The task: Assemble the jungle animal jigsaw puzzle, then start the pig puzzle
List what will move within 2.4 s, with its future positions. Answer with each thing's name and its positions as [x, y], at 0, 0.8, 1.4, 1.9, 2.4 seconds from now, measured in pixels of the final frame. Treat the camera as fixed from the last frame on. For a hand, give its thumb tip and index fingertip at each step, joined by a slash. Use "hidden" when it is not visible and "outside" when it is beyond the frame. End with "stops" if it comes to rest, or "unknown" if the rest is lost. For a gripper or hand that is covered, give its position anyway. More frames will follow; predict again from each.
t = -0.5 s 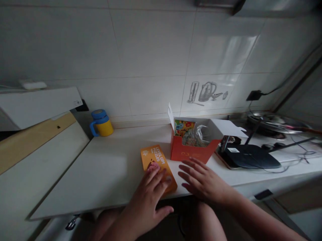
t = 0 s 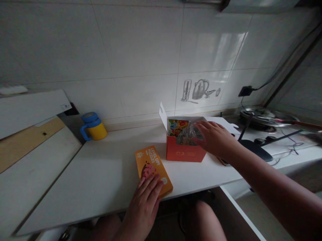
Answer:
small yellow pig puzzle box: [153, 171] [150, 169] [150, 169] [151, 170] [154, 164]
clear plastic bag: [189, 135] [189, 130] [188, 116] [137, 158] [99, 189]
stack of jigsaw pieces: [186, 137] [187, 135] [188, 123] [142, 162] [110, 191]
left hand: [153, 196]/[163, 182] [158, 196]/[167, 180] [164, 194]/[164, 175] unknown
right hand: [194, 137]/[193, 126] [195, 123]/[192, 124] [200, 98]/[192, 96] unknown

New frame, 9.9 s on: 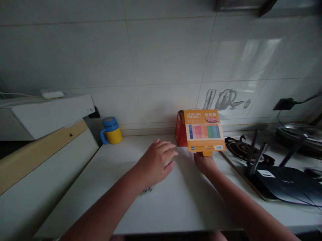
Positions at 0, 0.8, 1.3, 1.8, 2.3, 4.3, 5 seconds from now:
clear plastic bag: [146, 191] [149, 177] [152, 175] [152, 176] [155, 175] [164, 181] [141, 150]
stack of jigsaw pieces: [146, 191] [149, 178] [149, 175] [145, 176] [151, 176] [165, 184] [170, 171]
left hand: [172, 161]/[178, 156] [159, 184]/[152, 166] [155, 183]/[148, 167] [153, 181]/[145, 164] [143, 167]/[140, 164] [154, 181]/[151, 178] [145, 155]/[140, 151]

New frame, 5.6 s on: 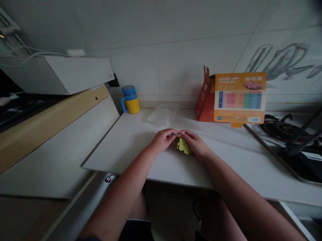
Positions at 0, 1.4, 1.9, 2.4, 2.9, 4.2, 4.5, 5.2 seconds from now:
stack of jigsaw pieces: [183, 143] [191, 135] [191, 134] [192, 133] [190, 134] [190, 134] [189, 135] [184, 140]
green-backed jigsaw piece: hidden [178, 133] [180, 137] [181, 141] [166, 147] [174, 145] [181, 140] [180, 134]
left hand: [178, 135]/[181, 132] [173, 136]/[177, 138] [178, 140]/[177, 143] [177, 142]/[173, 146] [166, 140]/[154, 144] [175, 142]/[176, 142] [180, 137]/[179, 136] [182, 135]/[177, 133]
right hand: [181, 133]/[178, 135] [196, 122]/[192, 128] [197, 122]/[195, 127] [198, 122]/[195, 126] [197, 122]/[194, 126] [195, 123]/[193, 127] [195, 123]/[193, 126] [182, 132]/[181, 130]

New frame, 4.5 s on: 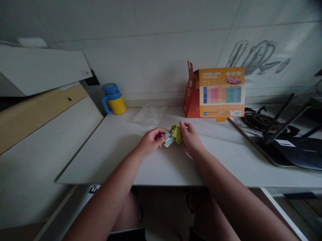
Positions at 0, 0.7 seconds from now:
stack of jigsaw pieces: [177, 133] [172, 139]
right hand: [181, 121]/[180, 125] [169, 132]/[168, 129]

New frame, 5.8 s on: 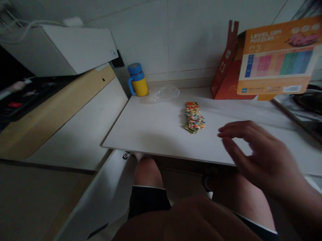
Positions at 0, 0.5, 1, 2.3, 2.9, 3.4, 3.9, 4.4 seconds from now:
right hand: [231, 155]/[229, 145] [193, 104]/[194, 101] [193, 105]/[192, 105] [199, 96]/[200, 97] [193, 102]/[193, 101] [201, 94]/[197, 94] [198, 99]/[198, 93] [200, 96]/[198, 97]

